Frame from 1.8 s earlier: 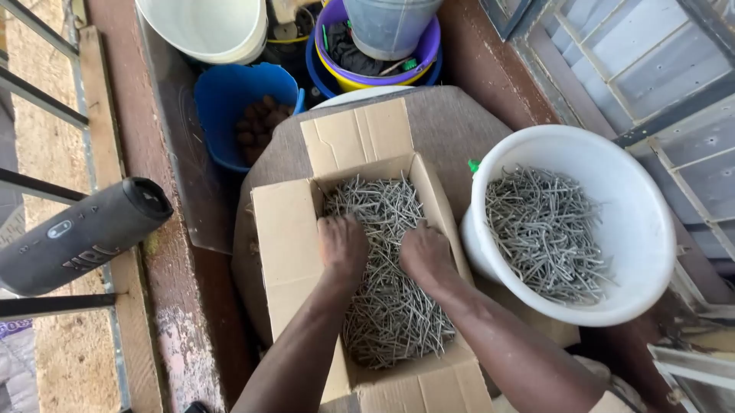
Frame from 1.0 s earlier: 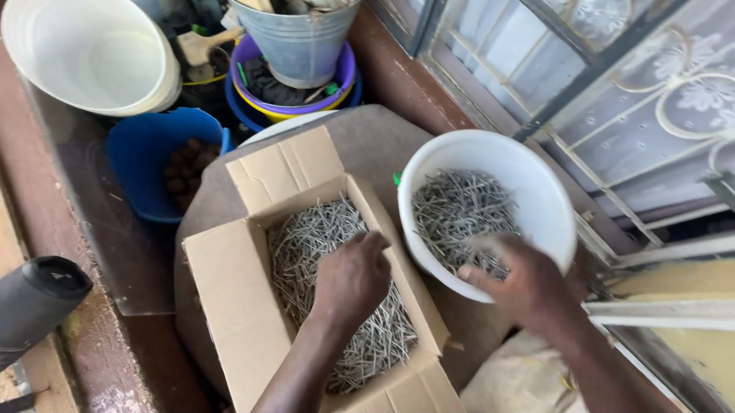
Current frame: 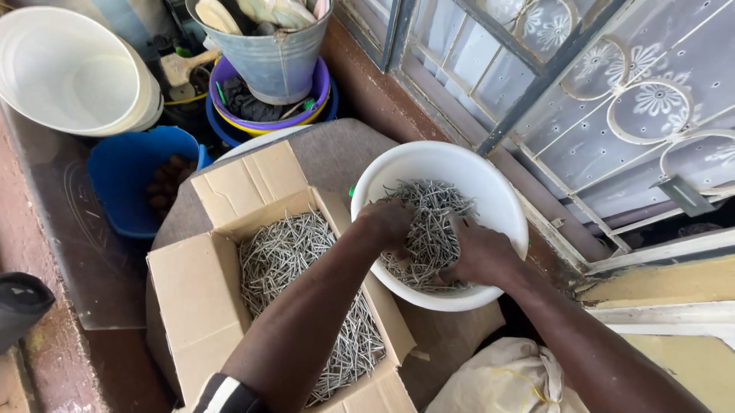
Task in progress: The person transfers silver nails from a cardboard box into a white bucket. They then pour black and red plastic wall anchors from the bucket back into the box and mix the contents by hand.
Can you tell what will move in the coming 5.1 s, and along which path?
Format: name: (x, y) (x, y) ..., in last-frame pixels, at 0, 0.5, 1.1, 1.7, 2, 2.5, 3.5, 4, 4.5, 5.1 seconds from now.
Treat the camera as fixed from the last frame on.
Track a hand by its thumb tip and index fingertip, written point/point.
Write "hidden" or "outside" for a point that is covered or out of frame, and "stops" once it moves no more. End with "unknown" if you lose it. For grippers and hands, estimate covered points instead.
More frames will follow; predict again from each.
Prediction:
bunch of silver nails: hidden hidden (440, 222) (440, 219) (439, 225) (452, 208) (456, 169) (342, 217) (300, 317) (332, 327)
left hand: (410, 262)/(409, 214) (403, 273)/(409, 220) (420, 258)/(412, 211) (424, 248)/(415, 217) (429, 248)/(420, 213) (438, 225)/(431, 193) (447, 196)/(431, 159) (333, 242)/(314, 215) (296, 340)/(272, 324) (283, 377)/(257, 331)
right hand: (429, 281)/(449, 213) (425, 277)/(460, 218) (429, 254)/(462, 208) (432, 245)/(464, 205) (416, 264)/(435, 218) (435, 235)/(473, 199) (438, 213)/(476, 166) (316, 292)/(355, 244) (295, 352)/(334, 295) (355, 326)/(364, 302)

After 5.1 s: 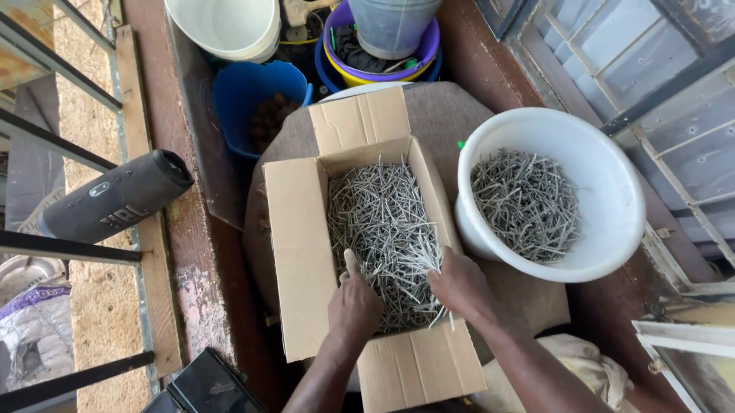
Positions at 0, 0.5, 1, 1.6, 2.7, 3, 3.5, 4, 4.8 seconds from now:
left hand: (360, 296)/(343, 252) (375, 303)/(380, 302) (375, 290)/(380, 265) (381, 210)/(349, 202) (503, 243)/(507, 197) (502, 220)/(506, 198) (526, 202)/(513, 194) (516, 209)/(506, 169) (522, 214)/(509, 175)
right hand: (432, 270)/(442, 253) (411, 316)/(419, 321) (426, 292)/(423, 294) (398, 296)/(404, 264) (537, 208)/(534, 192) (505, 251)/(535, 185) (517, 220)/(535, 185) (518, 240)/(560, 184) (519, 206)/(543, 172)

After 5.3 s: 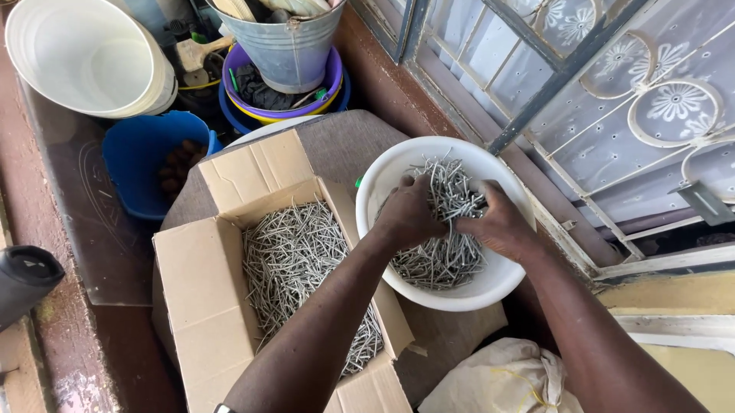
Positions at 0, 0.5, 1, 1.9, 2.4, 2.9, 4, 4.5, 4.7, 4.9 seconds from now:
bunch of silver nails: (451, 195) (437, 209) (448, 203) (446, 194) (453, 183) (286, 234) (286, 221) (287, 224) hidden hidden
left hand: (445, 232)/(429, 183) (435, 229)/(411, 202) (432, 217)/(425, 194) (432, 206)/(422, 186) (438, 205)/(429, 185) (284, 260)/(279, 243) (269, 249)/(246, 221) (270, 258)/(263, 246) (285, 265)/(285, 238) (279, 256)/(274, 224)
right hand: (440, 223)/(468, 187) (413, 240)/(450, 203) (436, 229)/(445, 209) (430, 217)/(452, 191) (433, 221)/(468, 187) (266, 267)/(310, 226) (312, 224)/(317, 205) (310, 244)/(316, 214) (296, 257)/(292, 236) (292, 270)/(309, 247)

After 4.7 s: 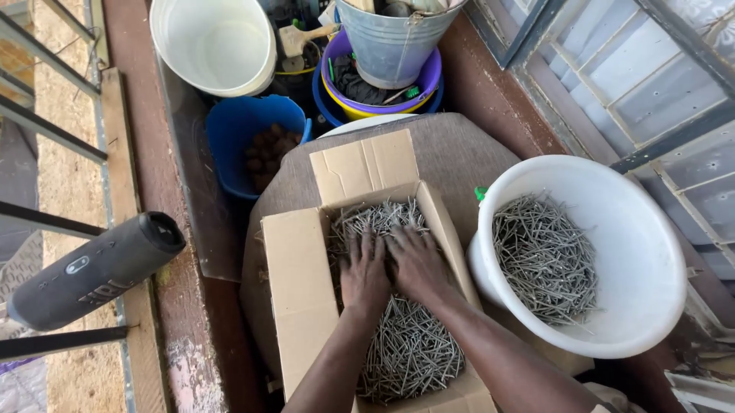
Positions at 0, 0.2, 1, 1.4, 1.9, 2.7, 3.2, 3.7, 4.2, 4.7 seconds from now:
bunch of silver nails: hidden hidden hidden hidden hidden (574, 259) (570, 247) (573, 236) (567, 247) (601, 233)
left hand: (380, 268)/(381, 240) (372, 257)/(370, 224) (509, 269)/(532, 261) (526, 292)/(537, 245) (550, 303)/(539, 248) (564, 291)/(549, 246) (556, 269)/(550, 238) (550, 240)/(548, 212) (541, 263)/(542, 223) (564, 241)/(573, 216)
right hand: (391, 262)/(387, 239) (387, 275)/(403, 253) (574, 310)/(601, 266) (538, 311)/(559, 248) (555, 331)/(572, 269) (556, 296)/(596, 233) (562, 268)/(590, 227) (598, 256)/(602, 217) (554, 282)/(580, 224) (595, 256)/(610, 210)

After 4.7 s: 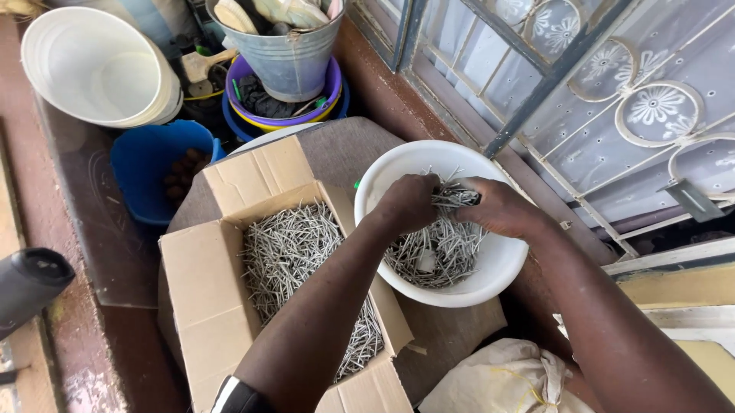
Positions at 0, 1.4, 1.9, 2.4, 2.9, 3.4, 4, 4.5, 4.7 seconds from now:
bunch of silver nails: (452, 197) (320, 280) (319, 306) hidden hidden hidden hidden hidden hidden
left hand: (431, 210)/(438, 188) (309, 295)/(307, 270) (274, 332)/(266, 297) (308, 378)/(311, 373) (383, 261)/(391, 251) (411, 216)/(404, 205) (367, 185)/(368, 151) (370, 187)/(370, 154) (372, 185)/(374, 157)
right hand: (435, 215)/(455, 177) (304, 305)/(326, 253) (345, 289)/(341, 268) (340, 363)/(352, 355) (451, 225)/(461, 209) (447, 207)/(432, 206) (389, 222)/(388, 198) (393, 287)/(381, 225) (397, 279)/(388, 230)

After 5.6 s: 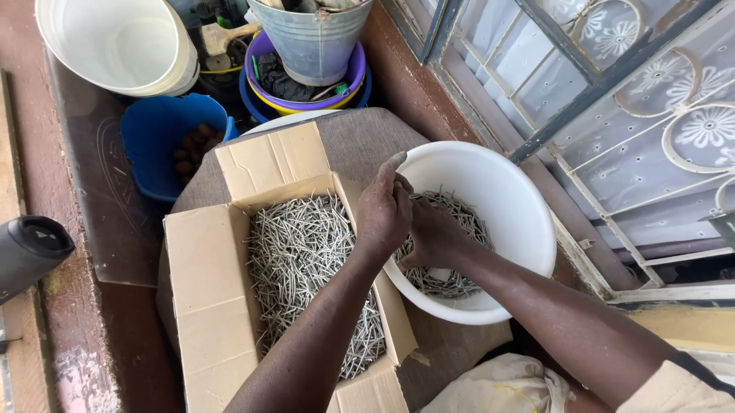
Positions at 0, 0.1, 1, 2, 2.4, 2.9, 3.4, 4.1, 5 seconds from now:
bunch of silver nails: hidden hidden (418, 237) (477, 216) (473, 225) (475, 219) (429, 208) (340, 312) hidden
left hand: (396, 182)/(404, 151) (398, 183)/(405, 151) (400, 185)/(410, 153) (427, 207)/(435, 199) (435, 211)/(433, 190) (418, 223)/(434, 200) (260, 242)/(269, 211) (321, 331)/(323, 332) (310, 344)/(311, 332)
right hand: (395, 266)/(397, 210) (398, 259)/(391, 213) (405, 262)/(398, 229) (472, 185)/(466, 180) (461, 187)/(446, 188) (484, 187)/(473, 179) (431, 180)/(416, 168) (349, 307)/(344, 287) (346, 336)/(344, 336)

